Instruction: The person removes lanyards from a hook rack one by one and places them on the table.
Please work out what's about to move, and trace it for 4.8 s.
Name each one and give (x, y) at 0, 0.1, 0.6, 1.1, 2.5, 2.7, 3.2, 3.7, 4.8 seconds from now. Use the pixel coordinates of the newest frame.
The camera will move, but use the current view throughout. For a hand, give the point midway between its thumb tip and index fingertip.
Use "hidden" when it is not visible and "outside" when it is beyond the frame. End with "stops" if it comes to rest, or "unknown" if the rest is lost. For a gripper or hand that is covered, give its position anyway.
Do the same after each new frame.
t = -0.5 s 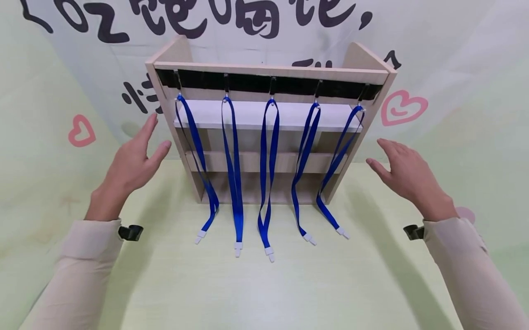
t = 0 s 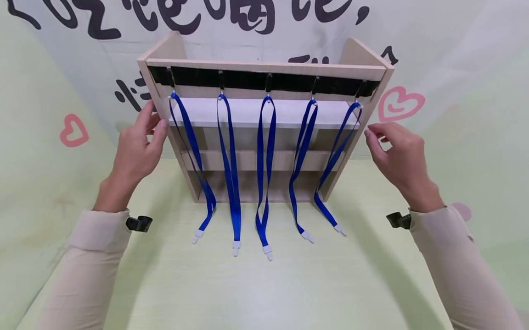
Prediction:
blue lanyard with white clip: (333, 162) (333, 162) (332, 161) (334, 165) (413, 165) (407, 171) (381, 174) (373, 195) (364, 206)
right hand: (369, 131) (366, 127) (356, 117) (360, 113) (473, 112) (452, 122) (411, 151) (397, 187) (380, 189)

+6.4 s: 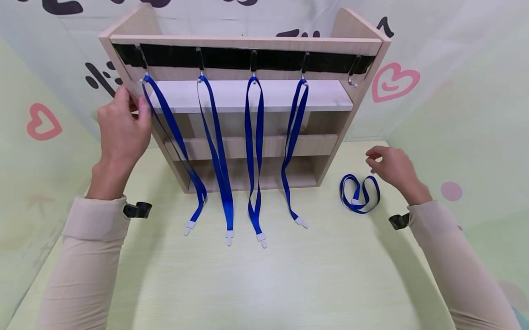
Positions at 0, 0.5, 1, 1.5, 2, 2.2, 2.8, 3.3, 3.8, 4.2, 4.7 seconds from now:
blue lanyard with white clip: (289, 149) (289, 149) (289, 149) (289, 149) (289, 149) (288, 150) (287, 150) (300, 152) (333, 147) (342, 150) (328, 161)
right hand: (369, 159) (364, 143) (355, 133) (341, 124) (307, 109) (297, 102) (298, 90) (315, 87) (370, 81) (372, 88) (354, 128)

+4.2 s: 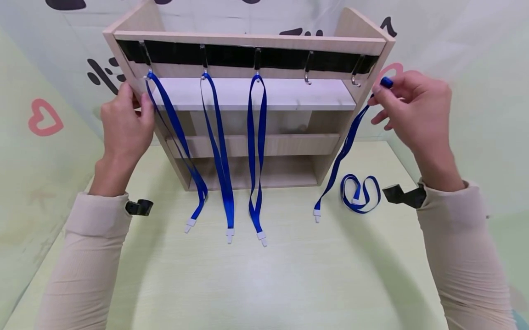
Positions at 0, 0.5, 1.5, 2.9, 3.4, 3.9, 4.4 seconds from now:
blue lanyard with white clip: (345, 149) (330, 160) (334, 207) (308, 208) stops
right hand: (376, 87) (357, 127) (356, 165) (318, 210) (317, 216) (318, 209) (320, 196)

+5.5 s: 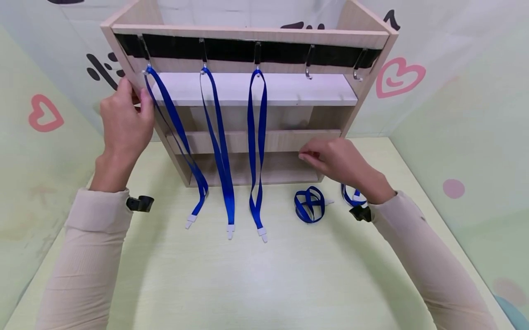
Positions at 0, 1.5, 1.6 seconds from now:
right hand: (302, 158) (251, 92) (254, 88)

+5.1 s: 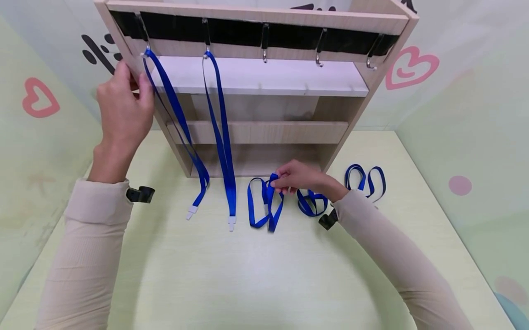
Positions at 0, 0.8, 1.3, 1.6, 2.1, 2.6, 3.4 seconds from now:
right hand: (276, 188) (267, 183) (271, 176) (274, 167) (263, 153) (227, 108) (198, 69)

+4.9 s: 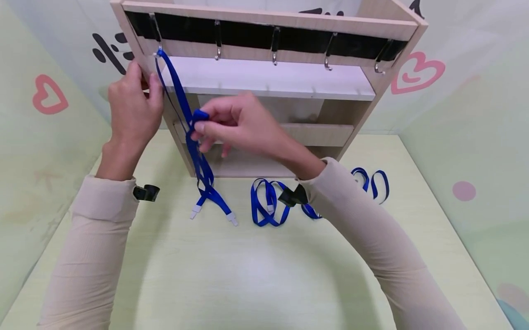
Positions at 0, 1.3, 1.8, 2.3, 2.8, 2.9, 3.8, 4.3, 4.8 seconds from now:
blue lanyard with white clip: (203, 169) (227, 198) (220, 207) (218, 207) (222, 202) (222, 202) (224, 207) stops
right hand: (196, 129) (227, 161) (213, 195) (223, 221) (231, 218) (231, 218) (222, 193) (201, 143) (162, 87)

